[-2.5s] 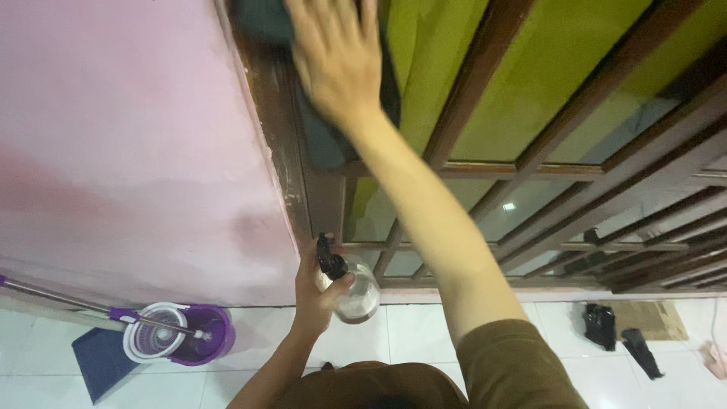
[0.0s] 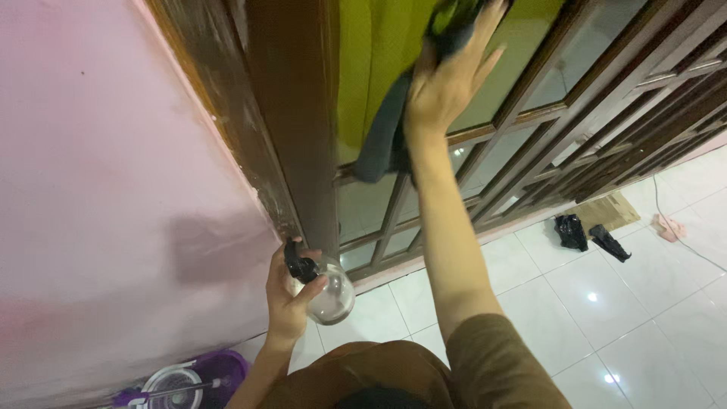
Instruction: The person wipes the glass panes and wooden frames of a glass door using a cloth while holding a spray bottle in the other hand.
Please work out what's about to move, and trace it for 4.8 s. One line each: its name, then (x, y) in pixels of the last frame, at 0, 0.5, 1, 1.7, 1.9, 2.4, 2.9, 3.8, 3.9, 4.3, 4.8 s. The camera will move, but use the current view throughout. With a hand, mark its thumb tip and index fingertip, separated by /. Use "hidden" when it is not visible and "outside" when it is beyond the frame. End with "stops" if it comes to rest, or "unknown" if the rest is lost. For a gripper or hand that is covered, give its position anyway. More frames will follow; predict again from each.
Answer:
dark grey cloth with green lining: (411, 91) (378, 163) (339, 112) (327, 206) (353, 190) (271, 227) (340, 237) (336, 239) (336, 245) (351, 267) (342, 264)
clear spray bottle with black trigger: (324, 287) (327, 289) (326, 294) (325, 301) (316, 304) (301, 307) (309, 301) (301, 299) (297, 302) (316, 320) (308, 310)
left hand: (327, 282)/(299, 243) (330, 284)/(303, 241) (328, 285)/(301, 247) (328, 293)/(302, 250) (320, 295)/(292, 256) (302, 302)/(271, 262) (318, 302)/(305, 241) (301, 298)/(295, 243) (300, 302)/(297, 247) (315, 322)/(328, 263) (307, 308)/(316, 253)
right hand: (427, 47)/(473, 24) (377, 138)/(401, 109) (334, 41)/(335, 26) (341, 188)/(324, 174) (367, 182)/(355, 162) (296, 224)/(271, 207) (366, 209)/(345, 206) (374, 209)/(362, 211) (374, 212)/(359, 210) (366, 227)/(348, 226) (359, 289)/(346, 270)

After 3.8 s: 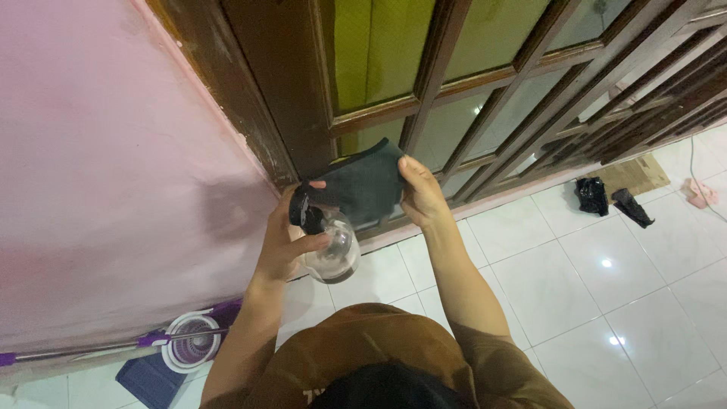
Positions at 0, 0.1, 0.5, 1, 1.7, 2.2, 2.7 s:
dark grey cloth with green lining: (363, 187) (363, 193) (378, 217) (368, 214) (434, 144) (352, 135) (378, 157)
clear spray bottle with black trigger: (328, 244) (324, 247) (342, 266) (335, 255) (302, 268) (286, 285) (291, 277)
left hand: (329, 243)/(322, 189) (328, 247)/(325, 192) (342, 268)/(356, 212) (334, 253)/(343, 200) (302, 263)/(302, 204) (283, 282)/(284, 226) (286, 277)/(294, 230)
right hand: (403, 160)/(389, 162) (403, 163)/(387, 161) (394, 177)/(375, 176) (383, 242)/(369, 222) (410, 167)/(419, 162) (317, 161)/(342, 138) (352, 166)/(367, 157)

